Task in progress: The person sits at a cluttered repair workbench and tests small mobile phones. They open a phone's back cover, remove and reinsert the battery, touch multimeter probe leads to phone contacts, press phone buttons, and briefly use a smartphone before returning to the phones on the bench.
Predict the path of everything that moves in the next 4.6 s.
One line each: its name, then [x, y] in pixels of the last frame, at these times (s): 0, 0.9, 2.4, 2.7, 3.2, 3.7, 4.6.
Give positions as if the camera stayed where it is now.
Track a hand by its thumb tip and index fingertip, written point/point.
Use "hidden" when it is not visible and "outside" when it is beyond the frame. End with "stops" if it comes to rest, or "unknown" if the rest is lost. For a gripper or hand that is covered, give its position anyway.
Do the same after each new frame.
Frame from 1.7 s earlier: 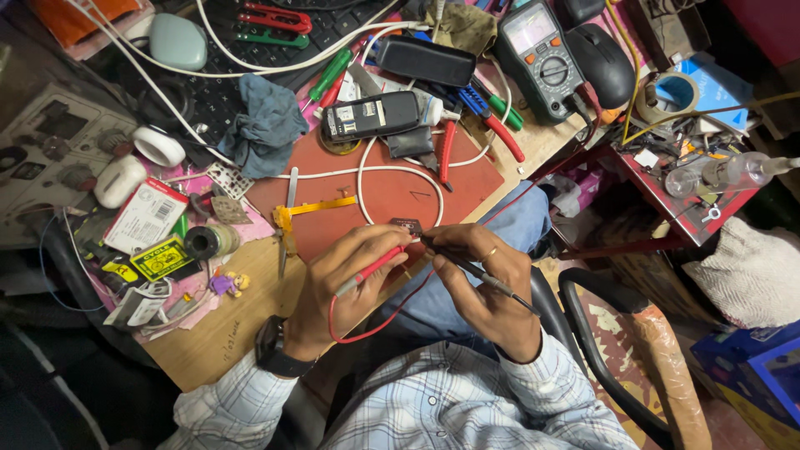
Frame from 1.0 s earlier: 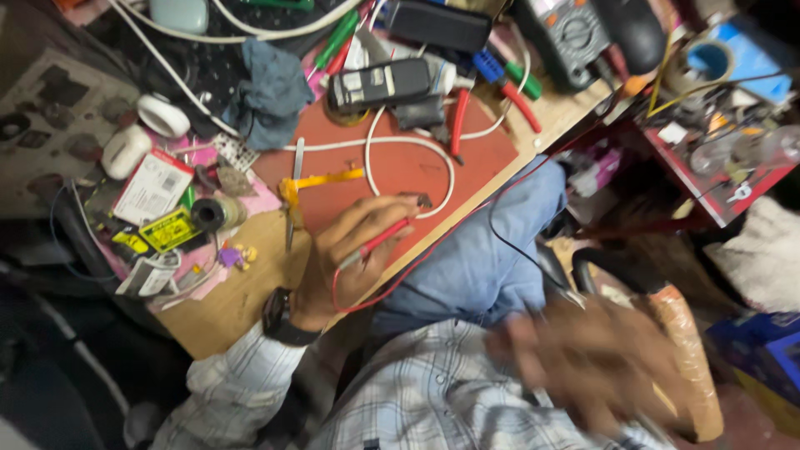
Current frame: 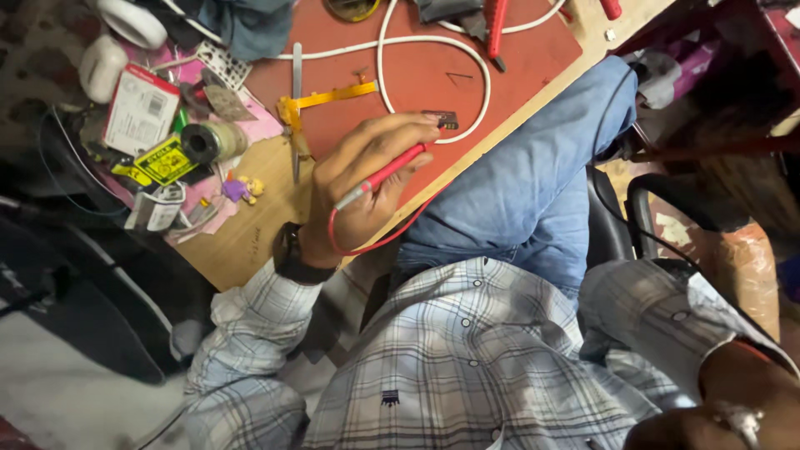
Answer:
black multimeter probe: [533, 335] [560, 185] [533, 165] [523, 177] [513, 183] [513, 177] [515, 176]
right hand: [603, 438]/[568, 430] [509, 180]/[517, 161] [534, 175]/[526, 120] [472, 158]/[496, 138] [472, 155]/[484, 141] [467, 154]/[482, 135] [468, 152]/[479, 131]

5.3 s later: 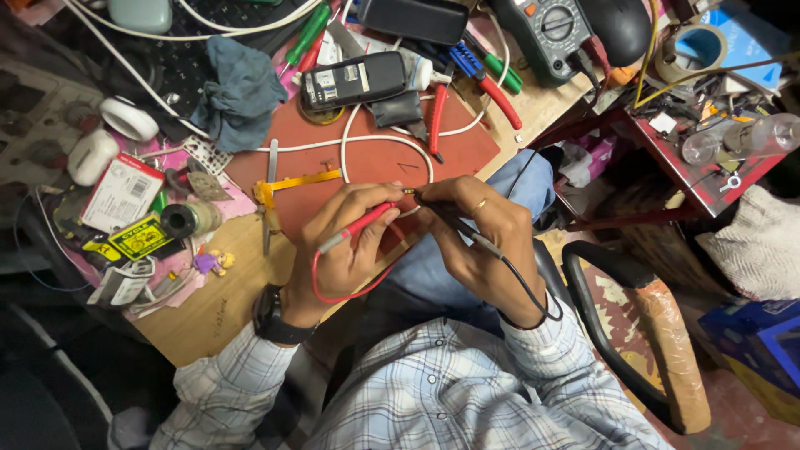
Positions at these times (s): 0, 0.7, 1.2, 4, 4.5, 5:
red multimeter probe: [359, 225] [360, 211] [360, 277] stops
black multimeter probe: [460, 228] [457, 215] [414, 168] [430, 212] stops
black and white Intex battery: [408, 196] [405, 180] [395, 178] [388, 172] stops
black and gold keypad phone: hidden hidden hidden hidden outside [427, 130]
left hand: [389, 210]/[391, 193] [385, 200]/[388, 181] [287, 206]/[294, 178] unknown
right hand: [426, 213]/[429, 192] [421, 183]/[417, 159] [394, 165]/[415, 103] [467, 264]/[468, 281] [478, 274]/[481, 286] [532, 212]/[539, 181]

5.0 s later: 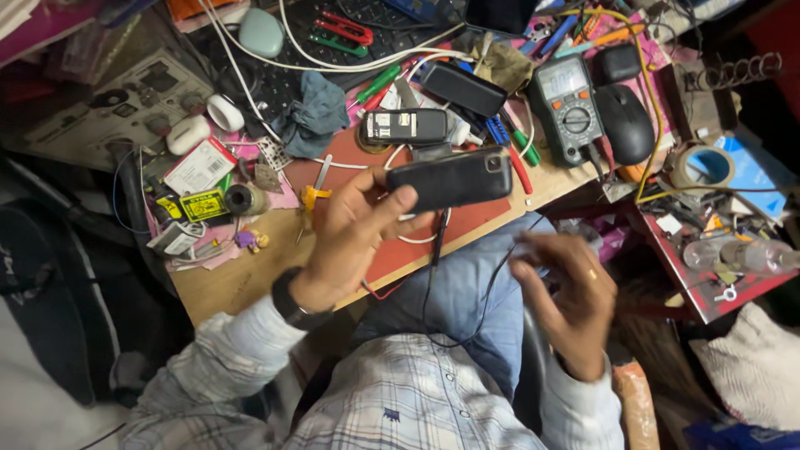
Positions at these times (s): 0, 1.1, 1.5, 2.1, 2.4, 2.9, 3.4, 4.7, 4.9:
black and gold keypad phone: [449, 180] [403, 232] [368, 203] [378, 206] [375, 204] [371, 210] [366, 218] [316, 196] [314, 189]
black phone back cover: [449, 180] hidden hidden hidden hidden hidden hidden [403, 186] [372, 227]
blue-grey cloth: [314, 115] [314, 115] [324, 102] [418, 78] [417, 99] stops
left hand: [407, 198]/[407, 183] [421, 290]/[400, 166] [397, 250]/[346, 151] [412, 251]/[343, 156] [408, 252]/[336, 148] [398, 276]/[347, 154] [394, 273]/[346, 152] [301, 213]/[328, 128] [315, 226]/[322, 126]
right hand: [522, 267]/[532, 243] [427, 158]/[428, 139] [343, 106]/[334, 81] [447, 108]/[447, 72] [401, 242]/[398, 199] [409, 262]/[405, 225] [399, 271]/[394, 229] [447, 233]/[430, 216] [410, 252]/[396, 233]

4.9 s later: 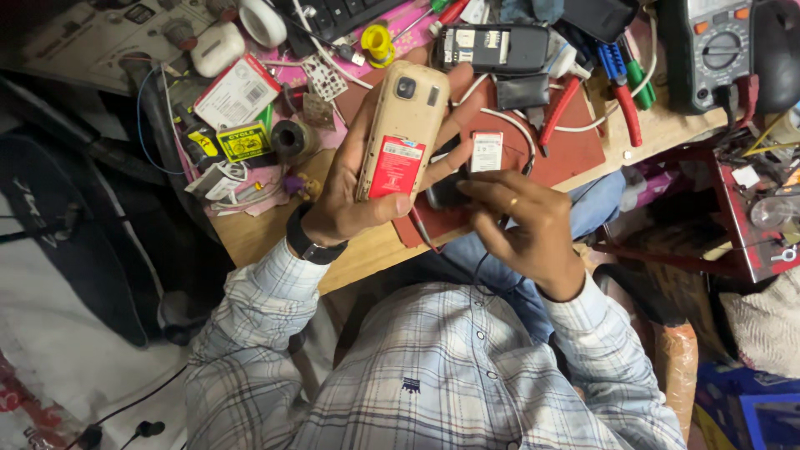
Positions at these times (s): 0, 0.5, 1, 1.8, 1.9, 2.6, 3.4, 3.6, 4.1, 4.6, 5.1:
black and gold keypad phone: [402, 138] [405, 125] [406, 117] [389, 122] [391, 123] [400, 111] [410, 110] stops
black phone back cover: [448, 179] [429, 185] stops
left hand: [410, 188]/[412, 47] [405, 179]/[410, 64] [405, 153]/[404, 61] [345, 104]/[396, 64] [348, 101]/[410, 81] [382, 114]/[360, 49] [403, 118]/[369, 54] [412, 120]/[373, 53] [411, 120]/[374, 53] [411, 122]/[377, 56] [408, 128]/[374, 55]
right hand: [484, 207]/[471, 185] [471, 188]/[464, 164] [464, 185]/[465, 172] [385, 197]/[414, 147] [387, 198]/[416, 147] [408, 167]/[416, 133] [438, 136]/[423, 117] stops

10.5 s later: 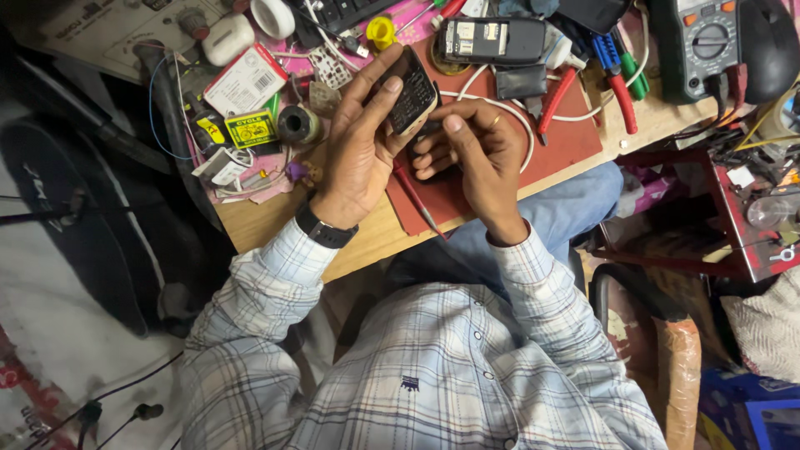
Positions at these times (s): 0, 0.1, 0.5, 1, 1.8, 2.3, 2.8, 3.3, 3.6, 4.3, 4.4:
black and gold keypad phone: [408, 91] [407, 92] [410, 95] [410, 94] [384, 101] [372, 95] [366, 102] [381, 115] [380, 118] [386, 112] [383, 111]
black phone with open battery bay: [492, 40] [492, 40] [492, 40] [492, 40] [492, 40] [495, 26] outside stops
small dark plastic pouch: [520, 81] [520, 81] [520, 81] [520, 81] [520, 81] [520, 81] [525, 85] [551, 94] [539, 59] [488, 26] [486, 25]
left hand: [389, 85]/[396, 48] [391, 87]/[397, 51] [390, 91]/[390, 56] [389, 91]/[383, 49] [376, 86]/[361, 34] [362, 77]/[370, 55] [347, 81]/[389, 50] [359, 88]/[408, 86] [387, 100]/[418, 74] [398, 95]/[388, 63] [395, 93]/[382, 53]
right hand: [456, 119]/[438, 115] [454, 121]/[438, 116] [450, 123]/[437, 117] [447, 124]/[433, 120] [555, 78]/[566, 51] [534, 56]/[537, 12] [514, 100]/[528, 74] [547, 106]/[571, 79] [543, 65]/[557, 44] [495, 37]/outside [494, 45]/[498, 1]

